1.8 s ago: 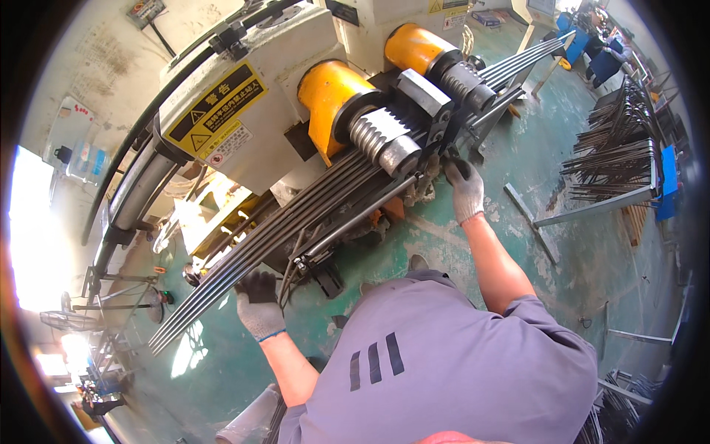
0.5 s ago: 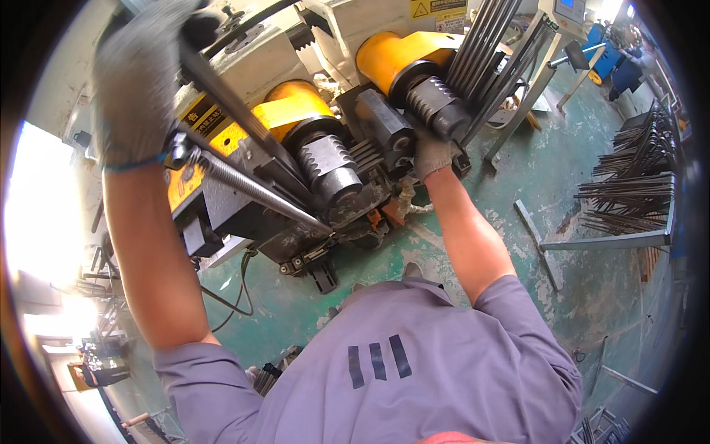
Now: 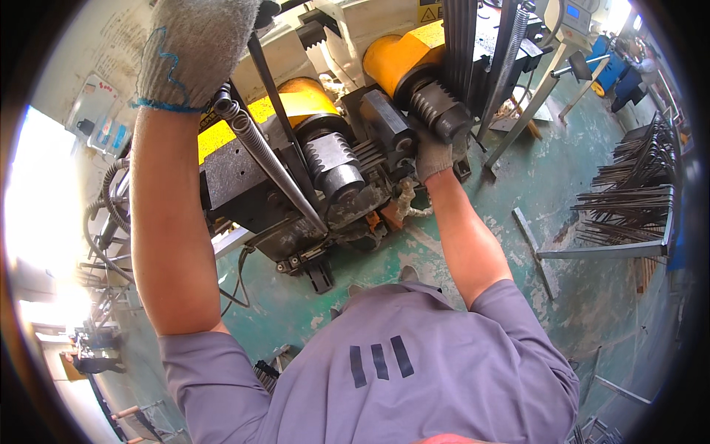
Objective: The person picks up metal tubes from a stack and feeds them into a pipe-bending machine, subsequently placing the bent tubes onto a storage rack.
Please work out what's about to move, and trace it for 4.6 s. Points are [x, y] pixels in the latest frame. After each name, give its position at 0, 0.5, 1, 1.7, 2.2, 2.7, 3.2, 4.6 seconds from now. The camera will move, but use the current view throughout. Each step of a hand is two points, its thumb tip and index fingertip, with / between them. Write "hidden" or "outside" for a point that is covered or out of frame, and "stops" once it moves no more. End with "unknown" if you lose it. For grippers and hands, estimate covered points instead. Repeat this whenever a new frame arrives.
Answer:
bundle of dark metal tubes: [372, 155] [370, 156] [370, 155] [375, 160] [376, 160] [378, 165] [523, 241] [655, 224]
right hand: [410, 119]/[416, 109] [411, 119]/[416, 109] [411, 118]/[418, 109] [407, 137]/[408, 127] [401, 133]/[404, 126] [402, 131]/[401, 127] [500, 201]/[501, 195] [607, 253]/[611, 250]

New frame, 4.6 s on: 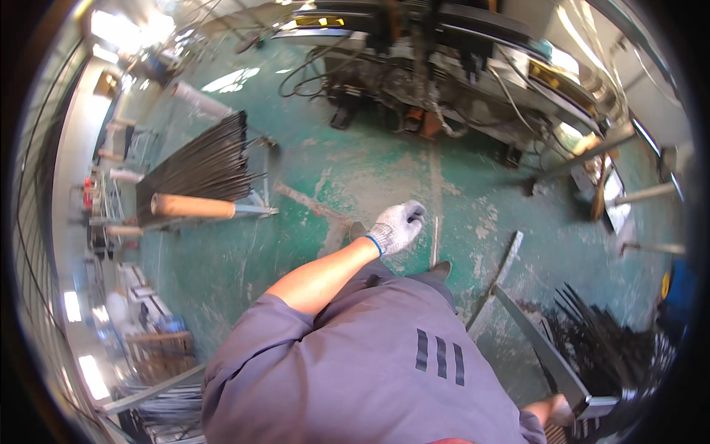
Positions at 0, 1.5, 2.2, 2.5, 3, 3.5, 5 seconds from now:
bundle of dark metal tubes: hidden [165, 156] [165, 165] [156, 165] [143, 163] [156, 135] outside
left hand: [417, 221]/[421, 213] [155, 204]/[153, 200] [155, 204]/[153, 199] [157, 203]/[153, 198] [204, 170]/[204, 171] [204, 164]/[207, 165] [262, 19]/[267, 19]
right hand: [539, 348]/[544, 353] [230, 174]/[232, 157] [231, 169]/[238, 164] [219, 163]/[227, 157] [255, 143]/[267, 135] [341, 157]/[344, 154] [405, 10]/[415, 14]

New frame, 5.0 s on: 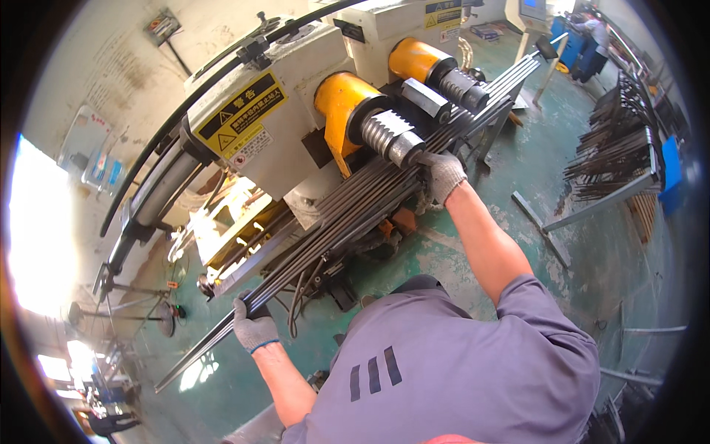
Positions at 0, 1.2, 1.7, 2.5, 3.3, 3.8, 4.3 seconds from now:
bundle of dark metal tubes: [388, 185] [362, 153] [362, 156] [352, 200] [327, 214] [385, 174] [424, 178]
left hand: [233, 300]/[239, 295] [251, 260]/[260, 250] [277, 244]/[285, 236] [169, 357]/[175, 347] [178, 343]/[179, 335] [175, 347]/[181, 336] [275, 323]/[271, 312]
right hand: [417, 151]/[418, 148] [451, 156]/[439, 166] [443, 179]/[437, 187] [475, 272]/[474, 281] [450, 268]/[452, 273] [438, 263]/[441, 267] [449, 242]/[454, 244]

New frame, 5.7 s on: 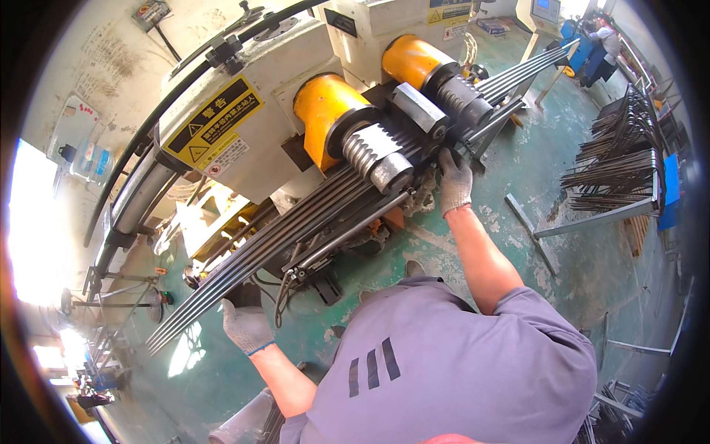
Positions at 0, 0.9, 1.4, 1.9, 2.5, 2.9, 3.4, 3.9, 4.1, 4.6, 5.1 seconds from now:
bundle of dark metal tubes: [408, 147] [419, 140] [415, 142] [417, 142] [418, 143] [416, 141] [415, 151] [421, 150] [421, 150] [418, 150] [543, 201]
left hand: [220, 298]/[230, 281] [156, 109]/[150, 106] outside outside outside outside outside outside outside [295, 9]/outside [442, 247]/[403, 183]
right hand: [446, 150]/[441, 147] [440, 114]/[434, 109] [433, 113]/[433, 104] [430, 111]/[432, 103] [430, 109]/[430, 103] [430, 110]/[430, 103] [423, 126]/[423, 120] [422, 126]/[422, 120] [421, 126]/[420, 120] [418, 128]/[416, 123] [514, 176]/[513, 172]

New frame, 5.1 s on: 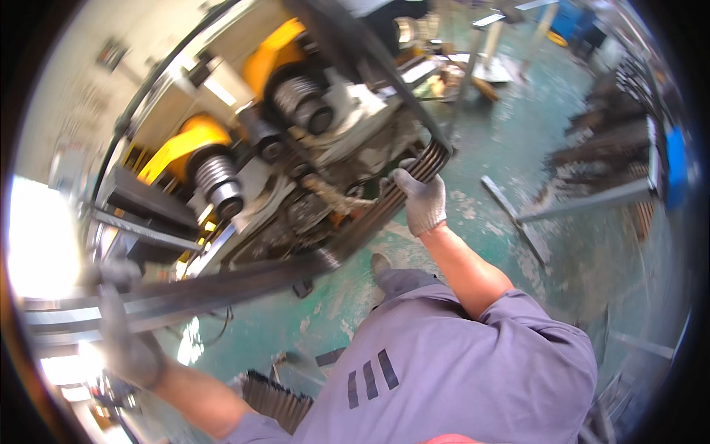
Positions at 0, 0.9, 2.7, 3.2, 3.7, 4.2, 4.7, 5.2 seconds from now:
bundle of dark metal tubes: [377, 216] [651, 178] hidden hidden hidden hidden hidden hidden
bundle of dark metal tubes: hidden hidden outside outside outside outside outside [223, 412]
left hand: [108, 295]/[100, 267] [544, 226]/[539, 218] outside outside outside [312, 436]/[313, 433] [293, 437]/[295, 435] [226, 393]/[227, 389]
right hand: [399, 172]/[401, 167] [655, 160]/[656, 165] [308, 412]/[301, 408] [304, 412]/[302, 406] [293, 425]/[296, 417] [329, 382]/[328, 369] [409, 302]/[411, 300] [372, 237]/[365, 233]

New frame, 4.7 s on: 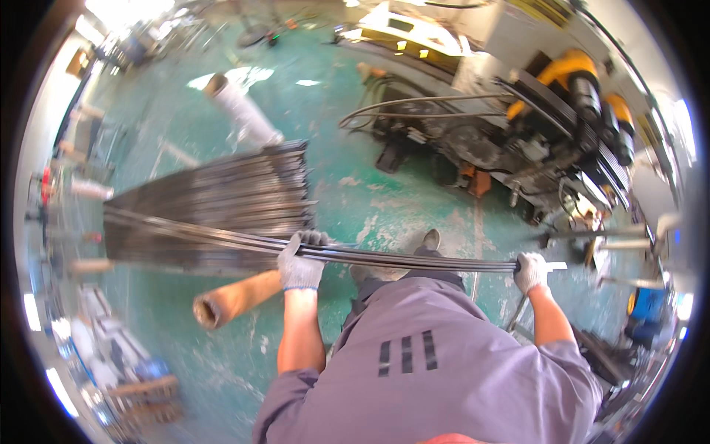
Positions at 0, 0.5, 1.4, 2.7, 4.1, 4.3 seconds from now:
bundle of dark metal tubes: [316, 252] [588, 153] [598, 85] [590, 76] [592, 82] [597, 76]
left hand: [291, 231]/[298, 233] [425, 118]/[426, 118] [401, 31]/[408, 35] [438, 41]/[441, 44] [450, 45]/[456, 48] [463, 48]/[468, 52]
right hand: [520, 264]/[522, 265] [545, 212]/[543, 205] [587, 148]/[583, 147] [560, 142]/[559, 136] [571, 154]/[559, 155] [566, 161]/[556, 161]

